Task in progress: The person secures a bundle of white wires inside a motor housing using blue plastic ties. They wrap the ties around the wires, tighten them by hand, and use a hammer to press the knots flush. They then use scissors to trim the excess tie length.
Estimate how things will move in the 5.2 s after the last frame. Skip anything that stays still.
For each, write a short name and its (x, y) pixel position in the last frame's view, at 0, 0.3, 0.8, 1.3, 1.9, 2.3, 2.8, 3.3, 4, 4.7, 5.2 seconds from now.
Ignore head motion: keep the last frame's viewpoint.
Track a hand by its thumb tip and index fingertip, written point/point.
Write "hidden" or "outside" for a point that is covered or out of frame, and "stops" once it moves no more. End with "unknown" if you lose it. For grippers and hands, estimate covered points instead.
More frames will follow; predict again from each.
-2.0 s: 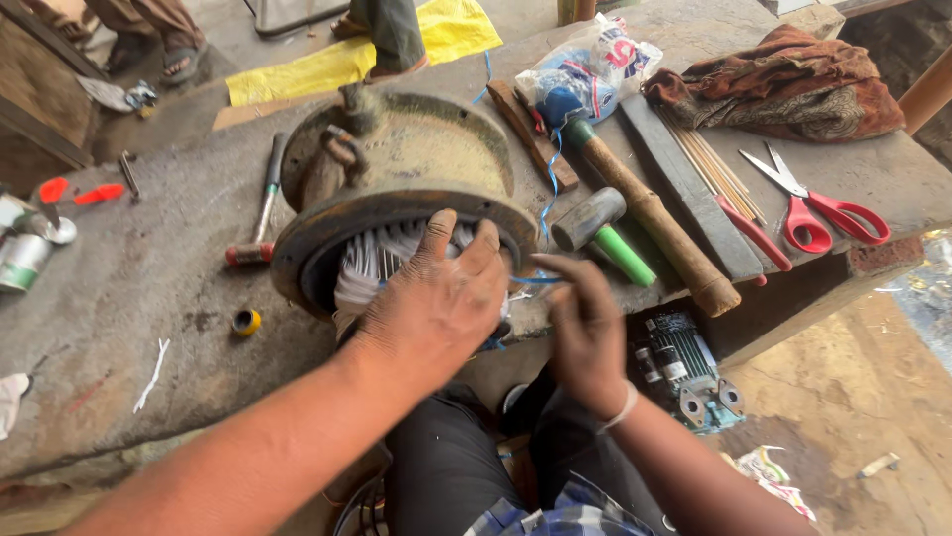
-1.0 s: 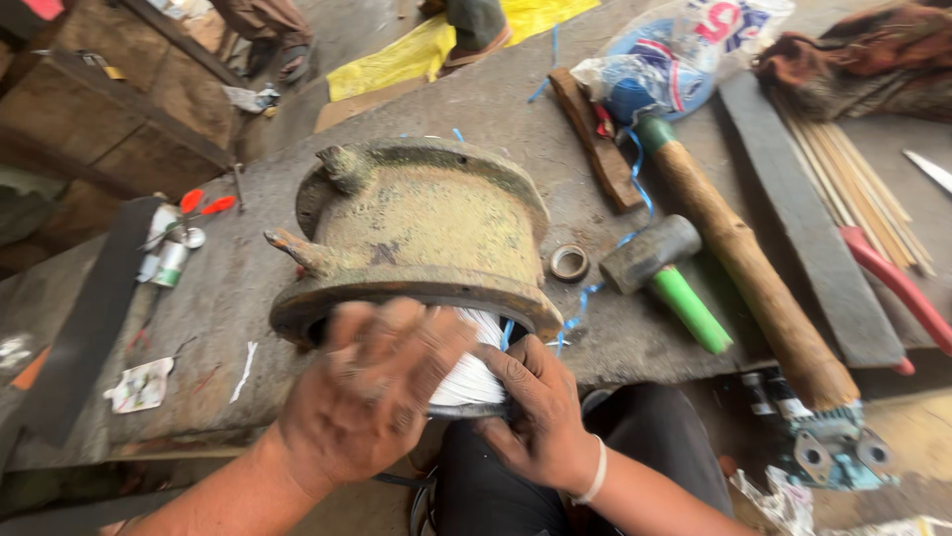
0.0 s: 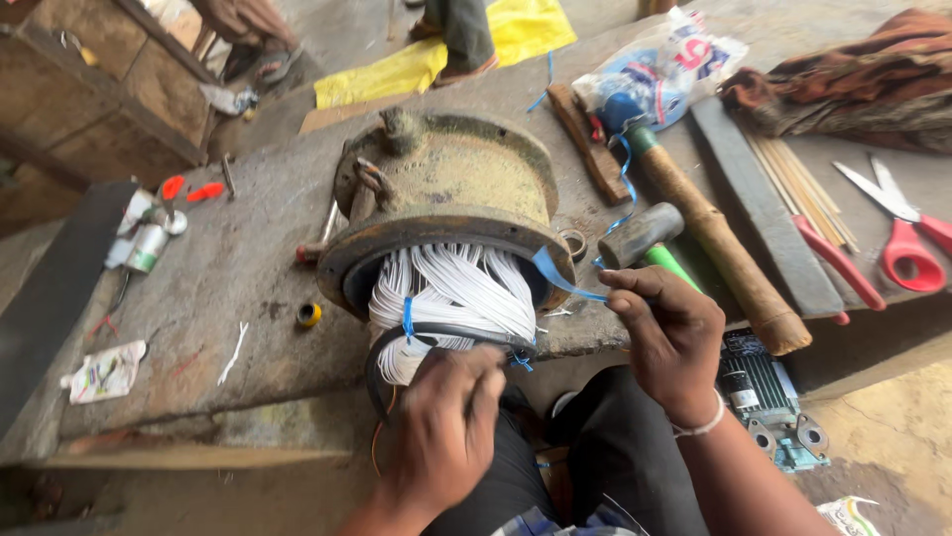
blue plastic tie string: (573, 289) (547, 282) (602, 235) (498, 400) (484, 403) (507, 427) (530, 285) (528, 274) (517, 297) (566, 373) (565, 380)
left hand: (498, 371)/(496, 352) (487, 323)/(489, 310) (483, 318)/(484, 310) (493, 462)/(508, 457) (496, 472)/(476, 490) (519, 493)/(507, 497) (466, 353)/(475, 355) (475, 327)/(479, 328) (475, 383)/(481, 386) (471, 350)/(486, 348) (517, 371)/(503, 385)
right hand: (610, 289)/(606, 273) (579, 293)/(570, 276) (532, 291)/(508, 271) (581, 453)/(539, 407) (502, 437)/(512, 390) (535, 464)/(515, 426) (558, 294)/(555, 275) (544, 295)/(551, 289) (528, 294)/(518, 261) (487, 468)/(481, 438) (508, 500)/(491, 455)

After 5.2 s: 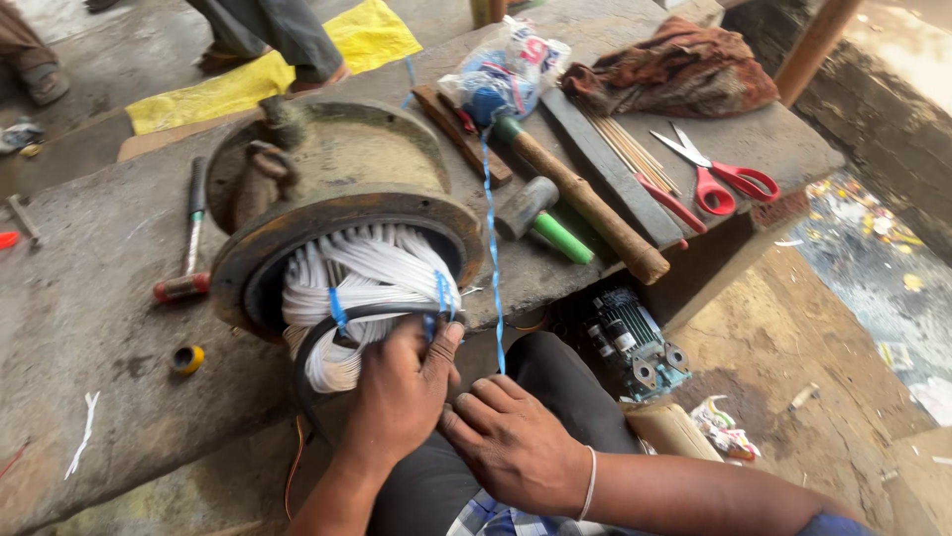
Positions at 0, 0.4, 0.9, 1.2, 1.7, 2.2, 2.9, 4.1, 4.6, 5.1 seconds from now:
blue plastic tie string: (500, 331) (475, 344) (470, 318) (465, 335) (469, 345) (470, 351) stops
long flat grey bar: (611, 168) (590, 155) (604, 109) (587, 286) (547, 361) (630, 297) (592, 283) (590, 349) (587, 378) (604, 409)
left hand: (458, 330)/(445, 351) (431, 341)/(458, 360) (432, 339)/(457, 354) (437, 346)/(457, 360) (433, 348)/(460, 359) (437, 352)/(462, 364) (444, 352)/(465, 366) (438, 356)/(461, 369) (431, 358)/(456, 365) (431, 359)/(454, 366)
right hand: (472, 456)/(447, 420) (617, 215)/(643, 180) (633, 184)/(647, 173) (646, 361)/(629, 367) (603, 451)/(588, 431) (630, 423)/(615, 423) (627, 392)/(633, 376) (627, 396)/(613, 399) (626, 452)/(609, 468) (608, 478)/(585, 492)

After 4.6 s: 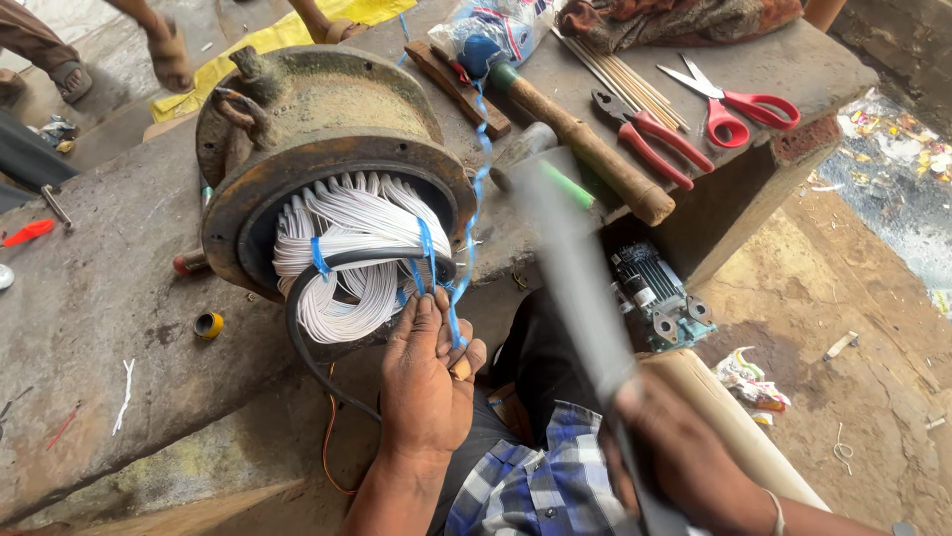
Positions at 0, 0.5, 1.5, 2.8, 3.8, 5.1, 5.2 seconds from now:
blue plastic tie string: (458, 292) (457, 293) (455, 229) (436, 261) (425, 97) (522, 249) (501, 240)
long flat grey bar: (583, 313) (597, 344) (614, 98) stops
left hand: (422, 297)/(447, 302) (423, 299)/(445, 304) (442, 295)/(459, 291) (433, 325)/(434, 317) (453, 260)/(443, 255) (424, 252)/(434, 264) (436, 232)/(446, 238)
right hand: (627, 386)/(612, 404) (608, 411)/(588, 427) (445, 264)/(458, 269) (457, 261)/(445, 247) (467, 261)/(457, 272) (449, 318)/(433, 283) (436, 333)/(426, 312)

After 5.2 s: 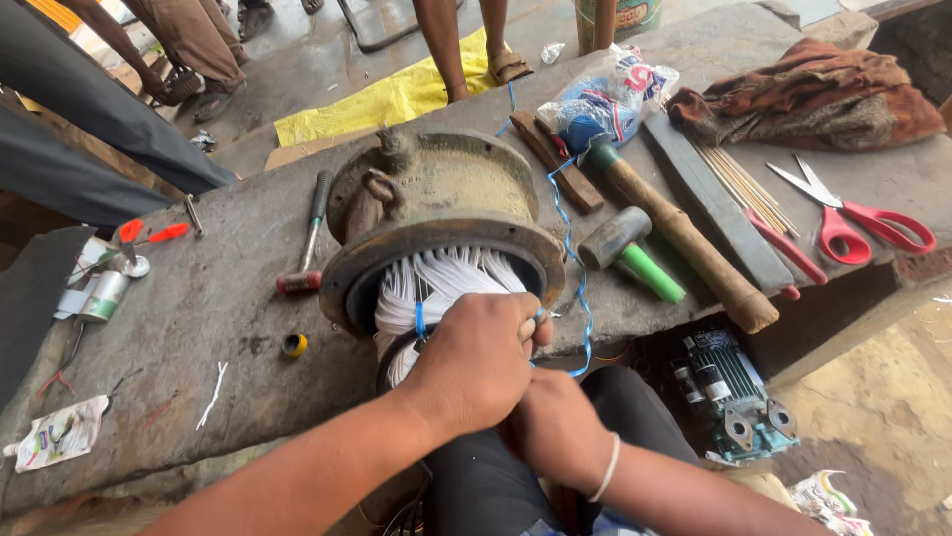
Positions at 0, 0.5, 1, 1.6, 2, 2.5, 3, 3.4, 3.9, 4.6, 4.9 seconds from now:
blue plastic tie string: (586, 339) (592, 323) (526, 347) (526, 332) (545, 292) (554, 328) (585, 311) (561, 372) (595, 395) (589, 379) (572, 381)
red-handled scissors: (840, 211) (840, 211) (840, 211) (840, 211) (840, 211) (840, 211) (840, 211) (840, 211) (840, 211) (870, 200) outside
left hand: (526, 328)/(535, 335) (505, 367)/(511, 344) (508, 362)/(501, 345) (461, 350)/(495, 352) (545, 412)/(540, 413) (526, 402)/(527, 400) (520, 383)/(521, 374) (541, 371)/(531, 360) (532, 373)/(547, 368) (550, 355)/(564, 351) (553, 358)/(562, 363)
right hand: (503, 415)/(496, 391) (534, 380)/(535, 354) (540, 358)/(534, 340) (582, 322)/(582, 304) (601, 386)/(626, 392) (595, 359)/(627, 362) (591, 435)/(626, 431) (561, 495)/(553, 460) (820, 300)/(815, 294) (859, 229)/(921, 241) outside/(920, 203)

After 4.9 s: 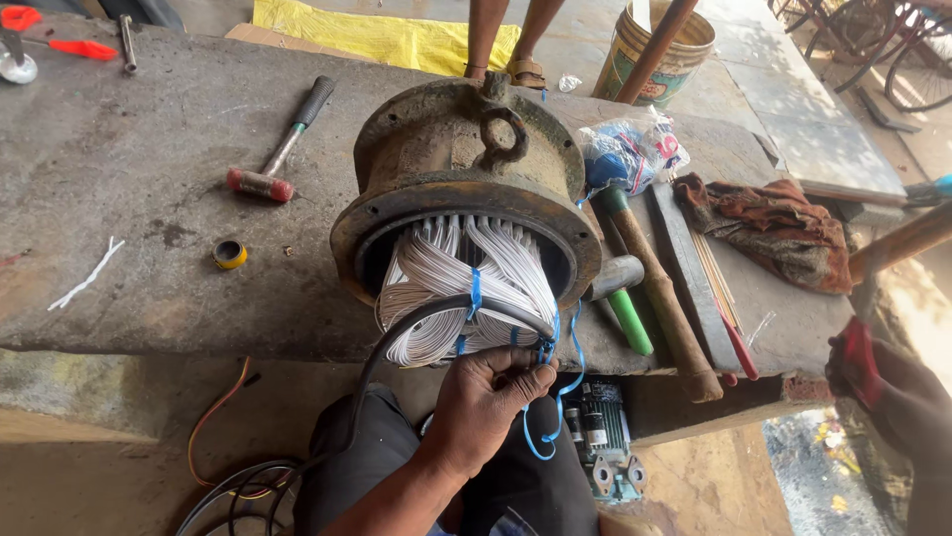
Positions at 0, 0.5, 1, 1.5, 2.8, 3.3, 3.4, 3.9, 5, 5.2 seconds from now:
blue plastic tie string: (559, 402) (554, 401) (555, 399) (545, 401) (548, 402) (551, 403) (553, 404) (593, 396) (593, 372) (595, 370)
red-handled scissors: (858, 357) (686, 408) (610, 375) (683, 405) (610, 385) (625, 411) (652, 421) (747, 319) hidden hidden
left hand: (550, 374)/(552, 381) (542, 369)/(542, 384) (541, 369)/(547, 381) (537, 375)/(541, 384) (538, 378)/(545, 380) (534, 393)/(538, 396) (530, 397)/(533, 401) (514, 416)/(513, 418) (563, 345)/(528, 341) (572, 336)/(544, 330)
right hand: (848, 370)/(820, 345) (737, 452)/(698, 389) (650, 421)/(616, 372) (711, 429)/(672, 392) (653, 425)/(617, 392) (659, 426)/(639, 418) (691, 426)/(658, 412) (743, 366)/(750, 350) (542, 458)/(524, 440) (540, 456)/(521, 438)

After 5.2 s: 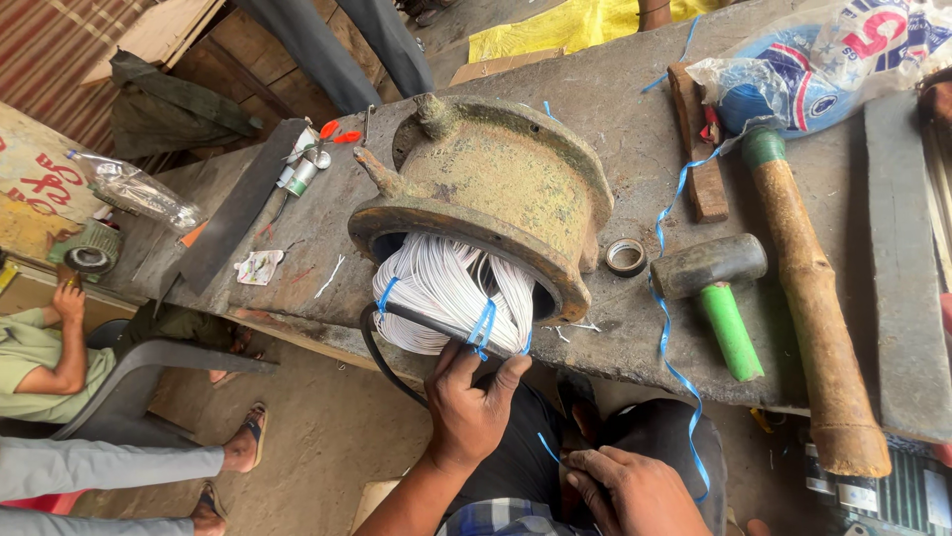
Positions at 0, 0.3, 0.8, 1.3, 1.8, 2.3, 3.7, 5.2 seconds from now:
blue plastic tie string: (693, 402) (692, 400) (702, 383) (700, 408) (610, 430) (500, 390) (435, 447) (531, 399)
left hand: (523, 357)/(507, 347) (524, 345)/(505, 344) (566, 532)/(554, 489) (396, 432)/(390, 407) (383, 372)/(370, 357) (403, 358)/(382, 337) (383, 396)/(401, 400) (429, 339)/(437, 321)
right hand: (574, 483)/(567, 458) (574, 478)/(566, 455) (597, 442)/(591, 438) (589, 437)/(590, 420) (528, 445)/(529, 431) (420, 339)/(428, 330) (409, 485)/(419, 460) (427, 346)/(435, 344)

